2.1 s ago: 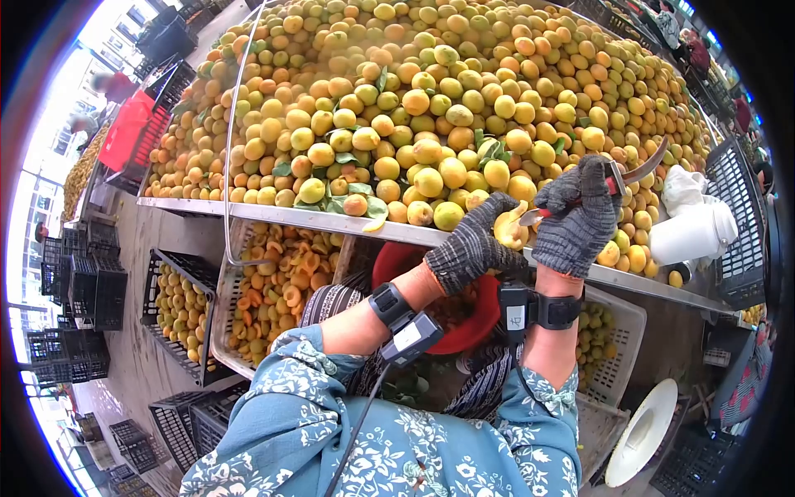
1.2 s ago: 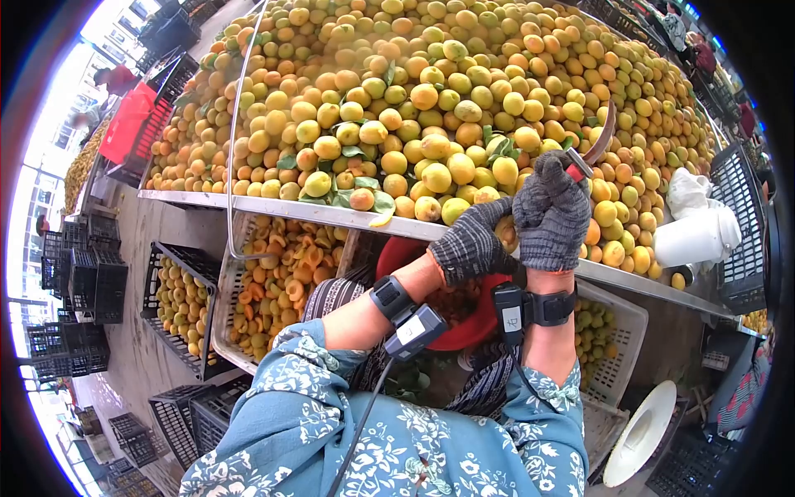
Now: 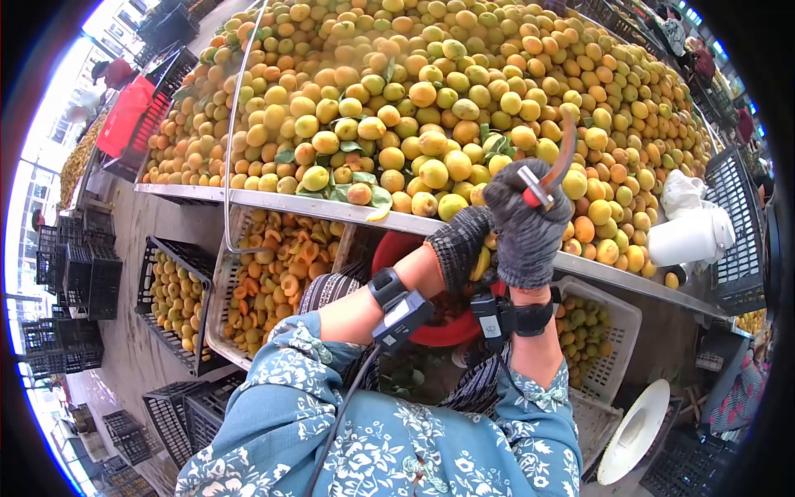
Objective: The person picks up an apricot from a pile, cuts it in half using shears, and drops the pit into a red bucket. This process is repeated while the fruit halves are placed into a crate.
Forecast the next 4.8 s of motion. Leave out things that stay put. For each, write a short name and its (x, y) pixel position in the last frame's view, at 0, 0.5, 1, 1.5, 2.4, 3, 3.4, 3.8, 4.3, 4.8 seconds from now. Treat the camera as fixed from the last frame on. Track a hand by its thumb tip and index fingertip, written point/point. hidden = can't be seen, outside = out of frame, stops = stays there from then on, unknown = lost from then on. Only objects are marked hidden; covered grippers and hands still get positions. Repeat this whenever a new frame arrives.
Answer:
curved knife with red handle: (542, 190) (529, 178) (475, 194) (546, 205) (522, 172) (548, 176) (521, 169) (466, 182) stops
cut yellow-orange apricot: (486, 252) (474, 222) (461, 209) (444, 194) (365, 200) hidden hidden hidden hidden hidden
yellow-green apricot: (432, 143) (432, 143) (432, 143) (432, 143) (432, 143) (439, 146) (447, 149) (421, 143) (426, 143) (435, 143)
left hand: (507, 220)/(519, 226) (472, 181)/(480, 162) (473, 181)/(482, 179) (430, 148)/(468, 172) (385, 206)/(383, 188) (454, 178)/(457, 144) (448, 169)/(449, 123) (418, 149)/(429, 129) (395, 118)/(439, 128) (409, 128)/(450, 132)
right hand: (497, 179)/(510, 172) (502, 182)/(505, 171) (471, 201)/(476, 184) (519, 232)/(517, 219) (499, 184)/(503, 179) (524, 188)/(528, 183) (517, 174)/(514, 171) (473, 187)/(459, 189) stops

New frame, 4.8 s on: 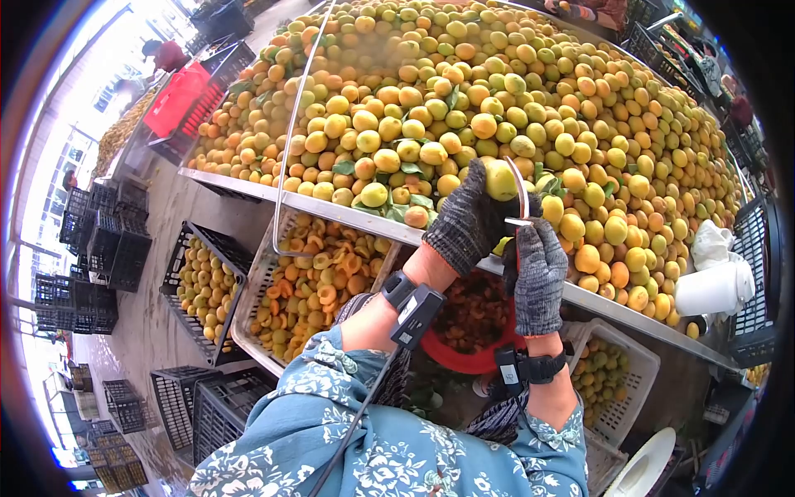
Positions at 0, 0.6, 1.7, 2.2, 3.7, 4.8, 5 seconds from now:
yellow-green apricot: (501, 180) (501, 182) (514, 197) (518, 198) (515, 195) (521, 203) (510, 192)
left hand: (479, 162)/(515, 171) (515, 199)/(510, 167) (515, 186)/(522, 183) (522, 200)/(522, 189) (517, 194)/(515, 185) (518, 207)/(523, 194) (495, 179)/(509, 177)
right hand: (527, 225)/(516, 228) (536, 227)/(521, 229) (528, 224)/(517, 221) (527, 228)/(518, 225) (519, 232)/(515, 224) (514, 245)/(516, 228) (509, 249)/(509, 233)

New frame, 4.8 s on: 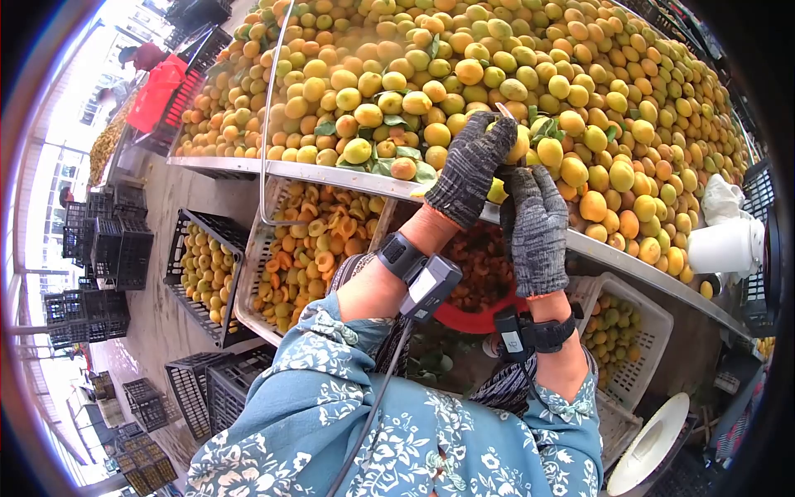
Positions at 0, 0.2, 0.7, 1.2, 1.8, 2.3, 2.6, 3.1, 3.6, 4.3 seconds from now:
yellow-green apricot: (512, 142) (500, 133) (515, 138) (506, 135) (512, 143) (514, 141) (503, 138) (506, 137) (518, 149) (492, 132)
left hand: (509, 145)/(513, 131) (481, 119)/(498, 116) (522, 131)/(522, 122) (494, 136)/(505, 125) (513, 137)/(513, 132) (502, 124)/(517, 135) (492, 122)/(505, 122) (504, 130)/(512, 130) (507, 132)/(521, 138) (499, 137)/(506, 125)

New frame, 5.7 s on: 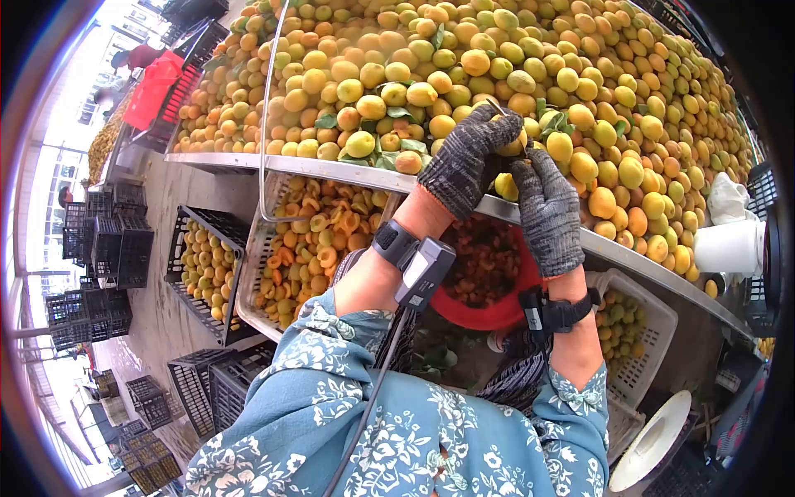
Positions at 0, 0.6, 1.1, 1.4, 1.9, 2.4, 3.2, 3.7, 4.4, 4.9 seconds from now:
curved knife with red handle: (525, 152) (516, 155) (528, 154) (519, 153) (518, 154) (520, 149) (532, 151) (540, 153) (544, 162) (544, 165)
yellow-green apricot: (508, 135) (504, 138) (509, 136) (508, 137) (509, 139) (503, 124) (505, 135) (528, 132) (535, 146) (538, 146)
left hand: (518, 138)/(522, 124) (499, 126)/(509, 119) (497, 104)/(520, 113) (501, 107)/(514, 114) (513, 121)/(514, 123) (523, 138)/(519, 130) (513, 118)/(502, 115) (519, 111)/(524, 108) (531, 147)/(544, 134) (539, 152)/(540, 136)
right hand: (516, 168)/(521, 147) (509, 169)/(517, 150) (517, 174)/(527, 150) (515, 168)/(525, 144) (511, 170)/(522, 143) (516, 180)/(524, 166) (508, 172)/(517, 161) (534, 160)/(545, 157) (535, 174)/(533, 166) (534, 186)/(535, 170)

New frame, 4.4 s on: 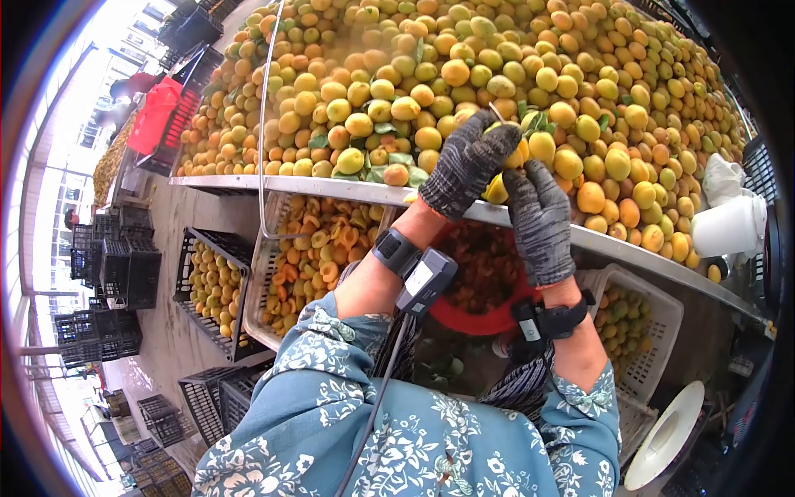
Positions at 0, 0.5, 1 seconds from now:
curved knife with red handle: (519, 162) (522, 165) (579, 151)
yellow-green apricot: (509, 147) (512, 146) (462, 119)
left hand: (506, 148)/(517, 135) (514, 152)/(513, 137) (443, 97)/(461, 111)
right hand: (511, 174)/(511, 167) (514, 186)/(514, 170) (566, 159)/(572, 156)

